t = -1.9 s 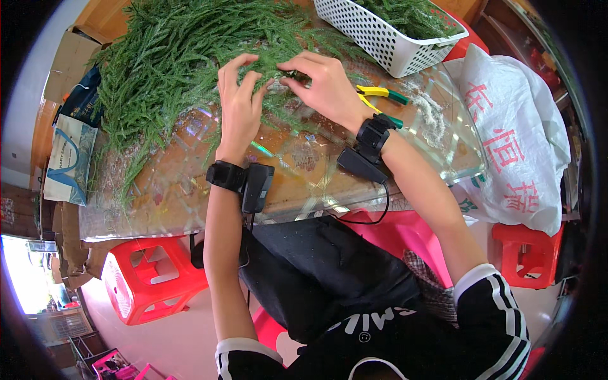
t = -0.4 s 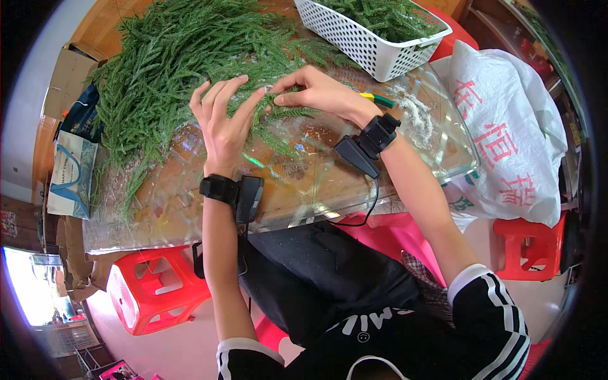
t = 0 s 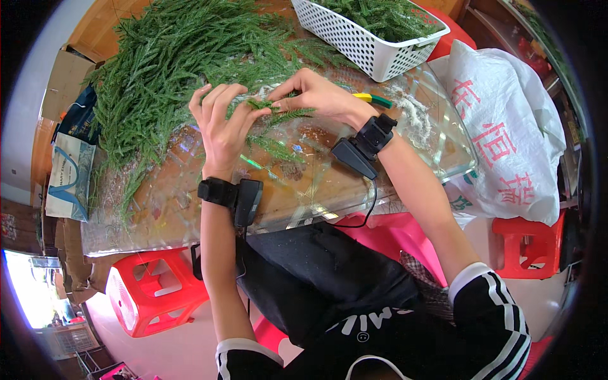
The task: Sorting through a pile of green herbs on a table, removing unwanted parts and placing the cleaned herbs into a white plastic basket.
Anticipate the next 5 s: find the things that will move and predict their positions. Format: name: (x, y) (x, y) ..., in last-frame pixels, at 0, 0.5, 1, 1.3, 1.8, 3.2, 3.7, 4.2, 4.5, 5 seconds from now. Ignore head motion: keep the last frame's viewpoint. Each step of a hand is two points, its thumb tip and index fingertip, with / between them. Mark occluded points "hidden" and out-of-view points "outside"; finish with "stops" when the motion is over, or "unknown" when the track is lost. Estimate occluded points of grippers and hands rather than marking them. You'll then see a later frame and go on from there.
yellow and green handled pliers: (364, 98) (364, 98) (364, 98) (364, 98) (364, 98) (340, 108) (300, 60) (310, 39) (305, 48) (303, 50)
green herb sprig: (275, 110) (263, 105) (261, 106) (256, 95) (244, 83) (262, 103) (242, 85) (245, 81) (246, 88) (246, 92)
left hand: (262, 110)/(255, 100) (254, 94)/(250, 100) (256, 93)/(259, 108) (247, 88)/(250, 97) (231, 85)/(226, 81) (246, 90)/(238, 91) (233, 88)/(226, 87) (233, 90)/(230, 90) (234, 92)/(233, 96) (234, 92)/(234, 96)
right hand: (272, 110)/(264, 104) (272, 107)/(268, 100) (277, 101)/(267, 94) (275, 93)/(264, 79) (282, 84)/(279, 78) (341, 110)/(357, 98) (313, 64)/(303, 61) (314, 70)/(312, 51) (314, 79)/(309, 54) (311, 82)/(307, 56)

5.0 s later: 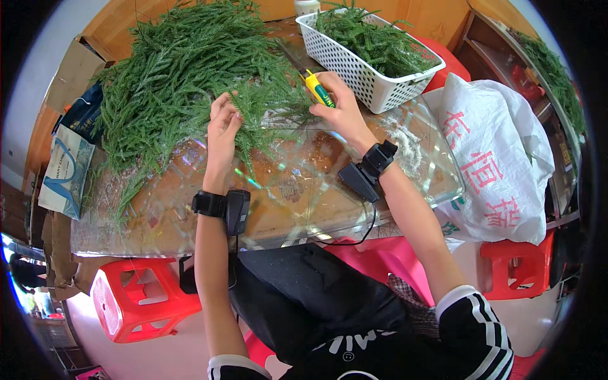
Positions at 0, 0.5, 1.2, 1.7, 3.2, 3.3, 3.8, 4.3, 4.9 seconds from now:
yellow and green handled pliers: (313, 82) (294, 99) (289, 120) (290, 115) (288, 124) stops
green herb sprig: (252, 114) (255, 121) (262, 140) (250, 144) stops
left hand: (241, 113)/(240, 116) (247, 116)/(247, 117) (254, 130)/(266, 118) (254, 127)/(266, 112) (261, 123)/(270, 117) (261, 125)/(271, 118) (253, 136)/(270, 122) (262, 125)/(268, 109) (257, 123)/(269, 110)
right hand: (313, 110)/(312, 85) (308, 118)/(303, 89) (311, 123)/(289, 101) (314, 123)/(295, 100) (313, 129)/(291, 109) (313, 128)/(291, 109) (317, 128)/(293, 110) (314, 129)/(293, 107) (312, 131)/(295, 111)

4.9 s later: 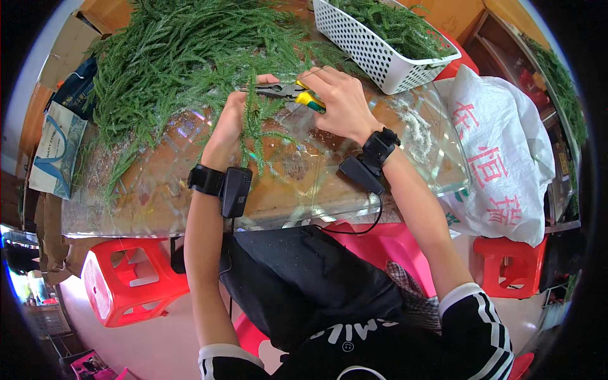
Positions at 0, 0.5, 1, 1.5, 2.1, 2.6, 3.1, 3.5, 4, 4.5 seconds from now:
yellow and green handled pliers: (299, 92) (299, 94) (296, 102) (297, 104) (296, 106) (298, 100) (298, 93) (324, 82) (329, 92) (329, 92)
green herb sprig: (254, 119) (239, 122) (231, 126) (237, 126) (238, 129) (244, 123) (251, 114) (262, 71) (271, 69) (280, 84)
left hand: (262, 93)/(276, 81) (248, 85)/(273, 85) (238, 99)/(249, 100) (245, 99)/(262, 101) (245, 98)/(266, 101) (249, 99)/(267, 104) (255, 95)/(275, 95) (237, 76)/(248, 74) (252, 83)/(251, 78) (273, 88)/(275, 97)
right hand: (320, 106)/(304, 82) (319, 100)/(300, 77) (311, 112)/(297, 88) (308, 113)/(295, 89) (314, 113)/(298, 92) (316, 112)/(302, 90) (315, 108)/(304, 86) (327, 96)/(336, 79) (306, 84)/(305, 50) (298, 98)/(282, 66)

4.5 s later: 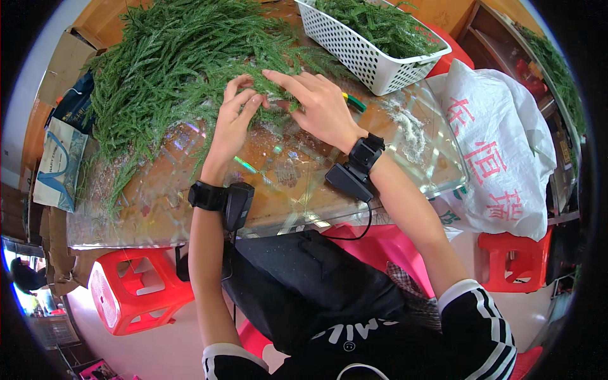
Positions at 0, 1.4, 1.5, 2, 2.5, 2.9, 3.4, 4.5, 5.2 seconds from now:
green herb sprig: (269, 93) (278, 103) (285, 102) (396, 33) (378, 28) hidden hidden hidden hidden
green herb sprig: hidden hidden hidden hidden hidden hidden hidden (180, 82) (147, 88)
left hand: (261, 98)/(265, 106) (260, 100)/(268, 116) (258, 97)/(269, 113) (238, 89)/(245, 86) (228, 89)/(235, 87) (225, 84)/(235, 87) (165, 108)/(180, 100) (168, 110)/(173, 108) (191, 84)/(189, 80)
right hand: (287, 106)/(268, 76) (290, 111)/(279, 85) (295, 107)/(287, 81) (400, 35)/(409, 27) (365, 39)/(378, 43) (352, 33)/(373, 37) (251, 75)/(239, 74) (187, 81)/(177, 79) (170, 61)/(171, 58)

